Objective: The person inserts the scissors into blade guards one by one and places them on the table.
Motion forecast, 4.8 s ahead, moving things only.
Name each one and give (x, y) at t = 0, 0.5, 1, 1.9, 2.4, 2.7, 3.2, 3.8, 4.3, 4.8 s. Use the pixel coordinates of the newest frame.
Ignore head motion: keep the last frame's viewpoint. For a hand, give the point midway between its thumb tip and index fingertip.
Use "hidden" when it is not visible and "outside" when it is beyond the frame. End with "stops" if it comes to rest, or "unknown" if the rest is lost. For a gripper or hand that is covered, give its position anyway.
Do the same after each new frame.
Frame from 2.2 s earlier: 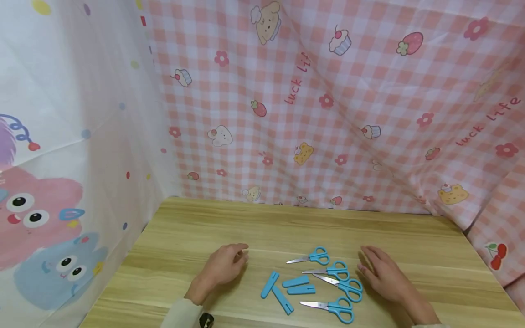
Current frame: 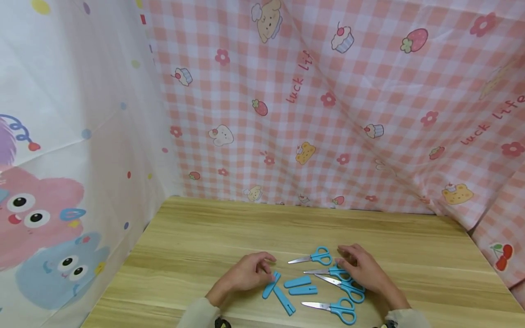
left hand: (274, 265) (277, 270) (277, 272) (277, 276) (277, 279) (275, 277) stops
right hand: (332, 248) (325, 246) (317, 247) (317, 250) (317, 250) (317, 250) (320, 250) stops

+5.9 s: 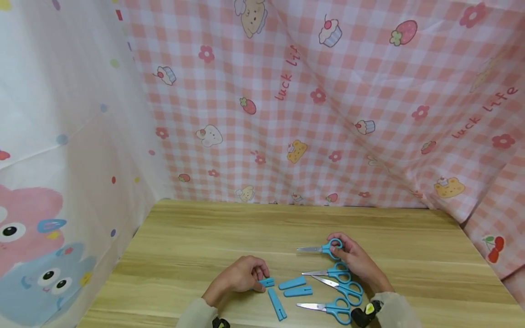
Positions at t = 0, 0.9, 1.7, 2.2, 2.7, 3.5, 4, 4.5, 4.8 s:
blue plastic blade guard: (266, 283) (265, 283) (263, 277) (264, 270) (265, 266) (262, 259) (262, 253) (263, 252) (265, 249)
left hand: (265, 279) (263, 279) (262, 275) (264, 268) (265, 264) (267, 254) (267, 247) (268, 245) (268, 241)

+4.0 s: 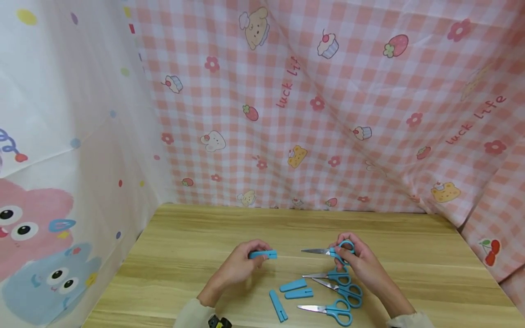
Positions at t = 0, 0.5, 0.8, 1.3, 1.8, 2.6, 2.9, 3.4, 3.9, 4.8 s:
blue-handled scissors: (332, 251) (331, 251) (332, 250) (331, 249) (328, 248) (325, 250) (324, 252) (323, 251) (323, 252) (318, 255)
blue plastic blade guard: (263, 254) (265, 253) (267, 250) (270, 248) (273, 248) (276, 249) stops
left hand: (268, 249) (269, 247) (270, 243) (273, 242) (276, 243) (277, 244) (278, 244) stops
right hand: (331, 243) (330, 242) (331, 240) (328, 241) (325, 239) (323, 240) (322, 242) (322, 241) (321, 242) (316, 244)

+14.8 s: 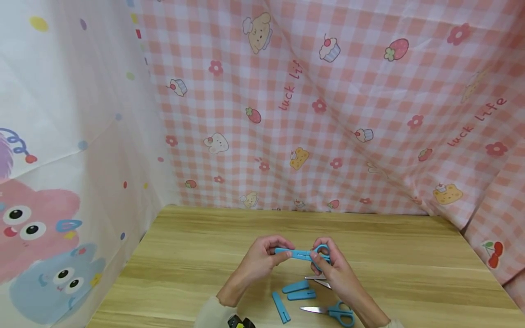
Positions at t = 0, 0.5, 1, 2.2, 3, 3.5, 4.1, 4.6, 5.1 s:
blue-handled scissors: (311, 255) (310, 255) (311, 255) (313, 255) (314, 251) (314, 249) (313, 247) stops
blue plastic blade guard: (290, 253) (290, 253) (290, 253) (293, 253) (295, 248) (295, 246) (297, 244) stops
left hand: (291, 248) (290, 248) (291, 248) (293, 245) (290, 241) (286, 239) (285, 237) (284, 236) (283, 234)
right hand: (308, 246) (307, 245) (308, 245) (310, 245) (313, 241) (311, 238) (313, 236) stops

